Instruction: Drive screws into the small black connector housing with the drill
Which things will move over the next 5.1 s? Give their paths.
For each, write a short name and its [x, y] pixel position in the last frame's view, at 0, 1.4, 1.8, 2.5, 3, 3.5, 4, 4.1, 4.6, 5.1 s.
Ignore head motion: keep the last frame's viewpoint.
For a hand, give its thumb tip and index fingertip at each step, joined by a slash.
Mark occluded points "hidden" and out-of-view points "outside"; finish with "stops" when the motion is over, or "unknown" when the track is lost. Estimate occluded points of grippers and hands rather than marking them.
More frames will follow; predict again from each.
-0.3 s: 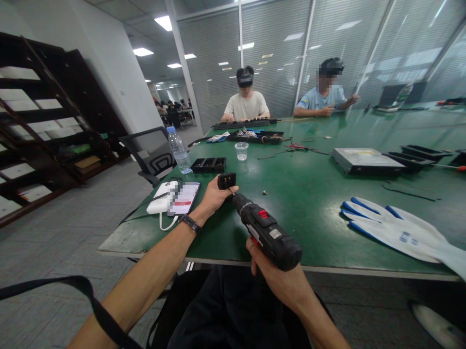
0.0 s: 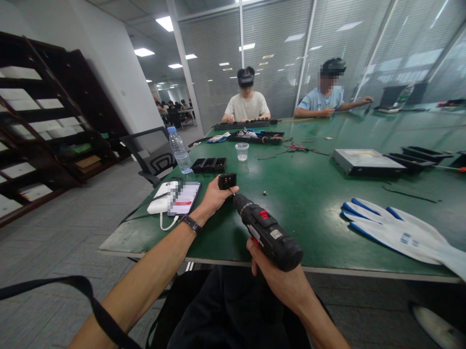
right hand: [248, 242]/[252, 253] [248, 241]/[253, 255] [248, 241]/[252, 251] [248, 242]/[255, 259] [248, 243]/[255, 261] [249, 242]/[256, 261] [249, 243]/[257, 264] [249, 243]/[257, 264] [249, 243]/[257, 266] [249, 243]/[254, 260]

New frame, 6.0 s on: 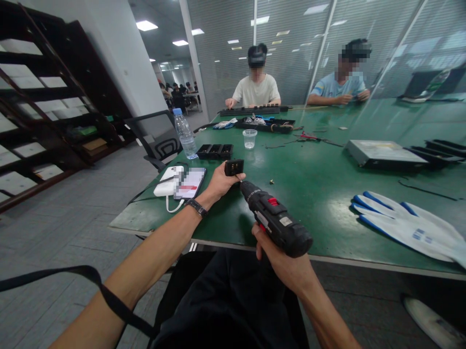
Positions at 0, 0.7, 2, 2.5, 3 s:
left hand: [247, 177]/[238, 170] [246, 179]/[237, 169] [237, 203]/[248, 210] unknown
right hand: [255, 228]/[262, 249] [255, 229]/[261, 251] [251, 229]/[256, 246] [252, 225]/[252, 225] [253, 225]/[254, 239]

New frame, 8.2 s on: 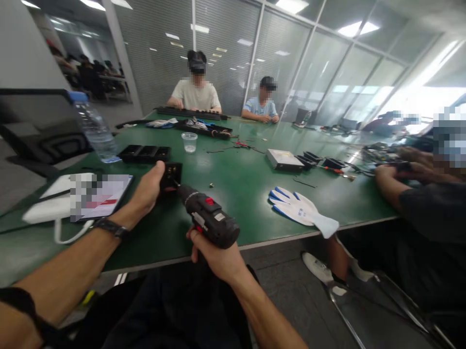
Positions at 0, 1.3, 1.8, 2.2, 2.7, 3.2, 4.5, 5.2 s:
left hand: [160, 163]/[171, 169] [160, 165]/[173, 171] [158, 164]/[173, 172] [157, 163]/[173, 174] [158, 164]/[175, 168] [159, 165]/[175, 170] [162, 167]/[171, 174] [173, 175]/[173, 174]

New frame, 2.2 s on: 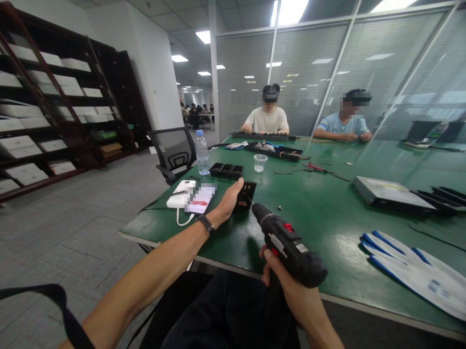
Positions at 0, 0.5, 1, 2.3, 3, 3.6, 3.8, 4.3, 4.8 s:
left hand: [242, 179]/[250, 189] [243, 180]/[252, 185] [244, 181]/[252, 186] [246, 183]/[250, 190] [252, 191]/[251, 189] [252, 191]/[251, 188] [251, 187]/[251, 187] [247, 183]/[250, 188] [246, 183]/[250, 189]

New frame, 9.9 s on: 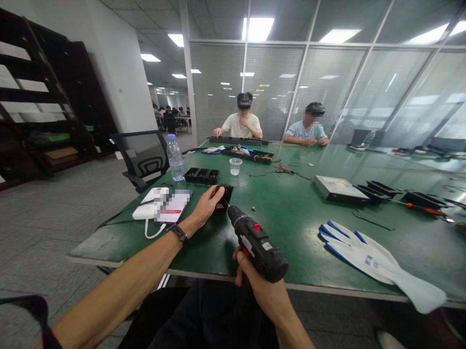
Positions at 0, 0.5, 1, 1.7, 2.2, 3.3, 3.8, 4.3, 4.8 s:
right hand: [238, 250]/[234, 258] [240, 249]/[235, 258] [239, 250]/[235, 258] [244, 248]/[240, 255] [242, 249]/[238, 257] [239, 253]/[239, 257] [239, 255]/[241, 251] [241, 250]/[236, 260] [241, 250]/[239, 261]

